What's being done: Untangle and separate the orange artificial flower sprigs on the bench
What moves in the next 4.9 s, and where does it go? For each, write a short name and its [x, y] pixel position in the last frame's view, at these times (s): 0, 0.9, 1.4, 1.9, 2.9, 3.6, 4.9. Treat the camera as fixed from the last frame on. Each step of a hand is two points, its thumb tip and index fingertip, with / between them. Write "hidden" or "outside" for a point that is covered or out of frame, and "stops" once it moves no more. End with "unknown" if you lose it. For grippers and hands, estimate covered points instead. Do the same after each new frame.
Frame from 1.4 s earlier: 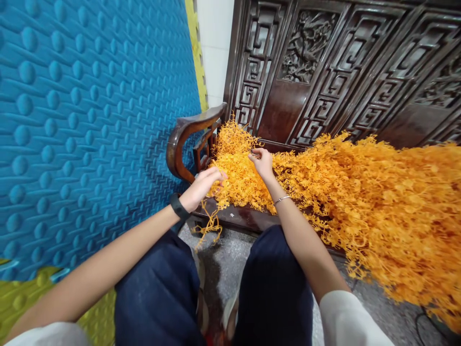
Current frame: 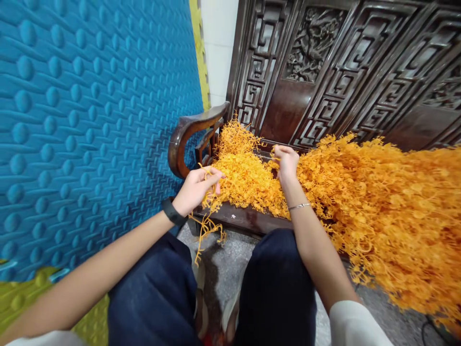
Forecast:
bare orange branched stem: [207, 219] [216, 214] [213, 215] [208, 219] [224, 218] [222, 214] [223, 220]
left hand: [226, 174]/[224, 178] [216, 165]/[219, 171] [221, 168]/[225, 173] [222, 173]/[217, 180] [230, 176]/[223, 188] [222, 169]/[219, 175] [232, 180]/[227, 186]
right hand: [271, 147]/[274, 148] [222, 174]/[222, 179] [221, 170]/[224, 177] [221, 177]/[224, 177] [258, 149]/[259, 150] [243, 159]/[240, 161] [246, 154]/[247, 152]

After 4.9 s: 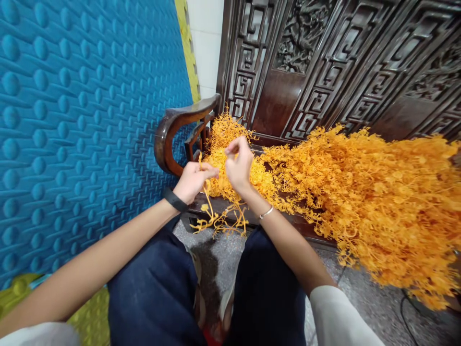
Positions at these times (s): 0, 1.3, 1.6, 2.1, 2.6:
left hand: [223, 175]/[218, 181] [222, 175]/[209, 169] [221, 173]/[218, 175] [220, 170]/[214, 174] [223, 167]/[220, 175]
right hand: [237, 148]/[238, 146] [218, 166]/[223, 165] [216, 172]/[220, 164] [214, 169]/[220, 168] [229, 149]/[231, 154]

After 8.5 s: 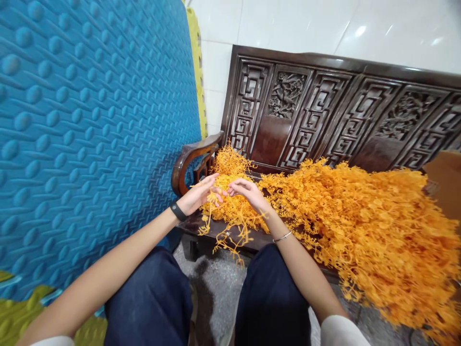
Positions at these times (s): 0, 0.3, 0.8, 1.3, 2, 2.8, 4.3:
bare orange branched stem: [230, 223] [228, 228] [225, 231] [225, 233] [231, 230] [216, 231] [237, 185]
left hand: [215, 181]/[220, 174] [211, 177]/[220, 176] [223, 184]/[231, 187] [234, 198]/[230, 191] [230, 189]/[224, 197] [221, 189]/[222, 194] [208, 182]/[207, 178]
right hand: [231, 186]/[230, 186] [231, 193]/[230, 191] [226, 192]/[225, 195] [232, 186]/[233, 186] [231, 178]/[234, 182] [246, 178]/[248, 171] [244, 178]/[245, 179]

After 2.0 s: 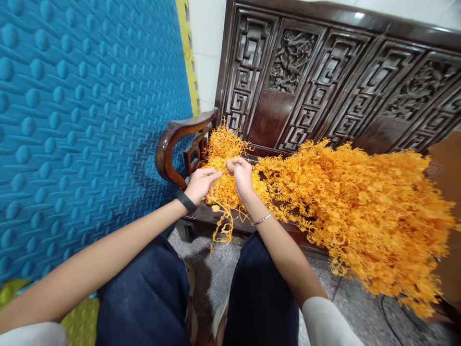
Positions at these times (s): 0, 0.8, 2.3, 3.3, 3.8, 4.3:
bare orange branched stem: [225, 215] [207, 218] [231, 167] [268, 155] stops
left hand: [223, 172]/[217, 181] [213, 172]/[214, 177] [197, 164]/[197, 160] [211, 171]/[214, 171] [207, 165]/[212, 164] [204, 162]/[220, 185]
right hand: [225, 160]/[228, 164] [241, 161]/[244, 153] [239, 159]/[240, 160] [237, 164]/[239, 163] [238, 165]/[239, 162] [250, 158]/[250, 156]

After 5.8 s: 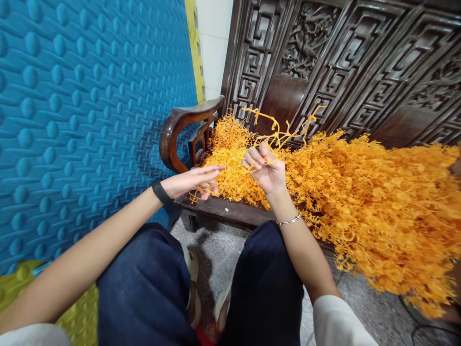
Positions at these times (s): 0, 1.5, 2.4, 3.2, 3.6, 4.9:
bare orange branched stem: [277, 136] [292, 139] [306, 125] [250, 95] [235, 123] hidden
small orange stem piece: [198, 194] [200, 193] [208, 184] [227, 117] hidden hidden
left hand: [220, 173]/[227, 170] [218, 165]/[224, 161] [226, 178]/[225, 171] [234, 123]/[230, 117] [231, 135]/[223, 120] [233, 121]/[227, 115]
right hand: [264, 154]/[266, 157] [282, 141]/[277, 162] [289, 122]/[288, 128] [241, 107]/[242, 105] [234, 113]/[234, 110] [226, 117]/[227, 108]

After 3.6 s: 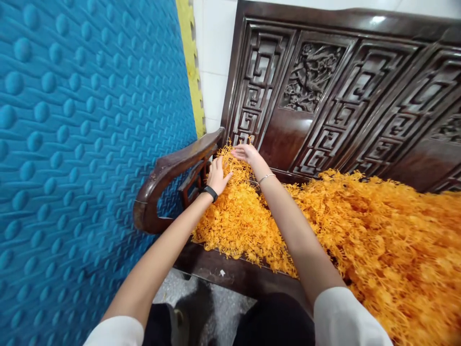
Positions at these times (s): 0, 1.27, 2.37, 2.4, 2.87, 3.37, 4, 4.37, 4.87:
orange flowering sprig: hidden hidden hidden hidden [328, 197] [366, 170] [384, 175] [435, 174] outside
left hand: [231, 173]/[222, 157] [233, 158]/[227, 150] [250, 168]/[248, 169] [251, 169]/[249, 169] [276, 187]/[274, 183] [300, 199]/[292, 162] [302, 193]/[297, 190] [294, 191]/[294, 185] [321, 199]/[305, 173]
right hand: [235, 148]/[235, 146] [227, 152]/[227, 141] [282, 172]/[284, 157] unknown

